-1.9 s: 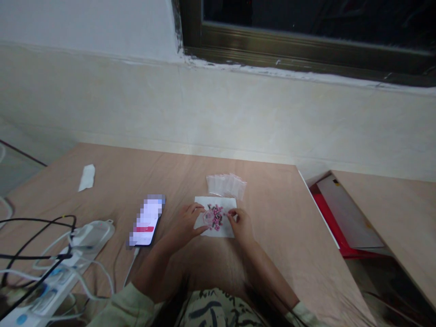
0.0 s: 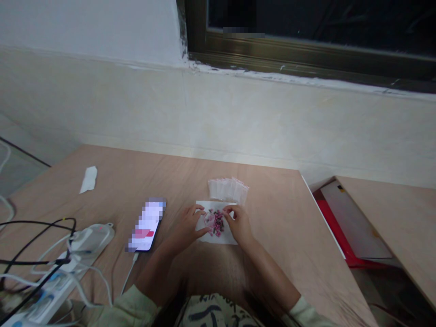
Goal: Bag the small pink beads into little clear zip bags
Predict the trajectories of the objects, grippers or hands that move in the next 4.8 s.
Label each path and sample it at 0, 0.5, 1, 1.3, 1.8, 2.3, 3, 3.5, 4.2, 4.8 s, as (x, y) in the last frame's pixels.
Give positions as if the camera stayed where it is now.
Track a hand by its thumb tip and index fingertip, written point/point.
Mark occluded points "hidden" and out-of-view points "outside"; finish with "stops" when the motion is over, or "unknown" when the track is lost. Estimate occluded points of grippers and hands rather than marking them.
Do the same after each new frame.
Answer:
right hand: (222, 212)/(221, 212) (222, 213)/(221, 213) (226, 220)/(223, 219) (224, 216)/(222, 218) (227, 222)/(223, 220) (225, 222)/(223, 223) (228, 226)/(227, 222) (228, 221)/(226, 220) (218, 220)/(217, 218) (222, 226)/(222, 226)

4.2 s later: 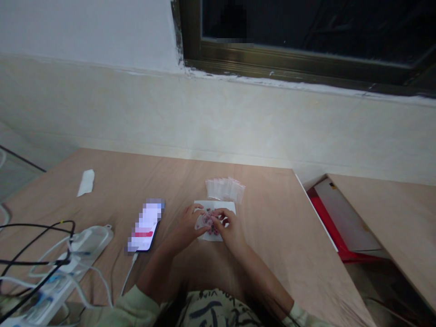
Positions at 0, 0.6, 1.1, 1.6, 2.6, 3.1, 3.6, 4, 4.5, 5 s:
right hand: (216, 217)/(215, 215) (220, 224)/(220, 224) (221, 224)/(221, 225) (223, 221)/(223, 224) (230, 210)/(229, 215) (214, 214)/(212, 212) (223, 233)/(220, 232) (225, 229)/(222, 229) (226, 222)/(224, 223) (213, 228)/(210, 227)

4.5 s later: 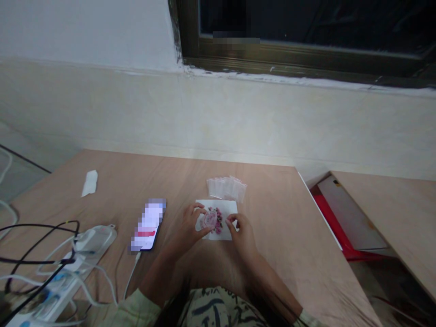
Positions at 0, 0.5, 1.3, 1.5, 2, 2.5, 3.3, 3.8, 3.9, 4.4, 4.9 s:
small clear zip bag: (209, 220) (207, 224) (215, 230) (215, 228) (215, 231) (216, 233) (240, 228) (266, 225) (270, 224) (274, 226) (274, 226)
small clear zip bag: hidden hidden hidden hidden hidden hidden hidden hidden (239, 191) (239, 187) (254, 193)
left hand: (209, 227)/(208, 215) (209, 227)/(205, 216) (203, 220)/(204, 221) (202, 217)/(205, 220) (208, 222)/(208, 222) (212, 223)/(213, 224) (199, 218)/(201, 218) (193, 217)/(195, 220) (193, 218)/(194, 221) (194, 215)/(196, 218) (197, 220)/(199, 220)
right hand: (227, 221)/(225, 222) (214, 227)/(211, 227) (226, 219)/(226, 223) (223, 219)/(222, 221) (221, 222)/(220, 224) (218, 222)/(218, 224) (241, 224)/(239, 226) unknown

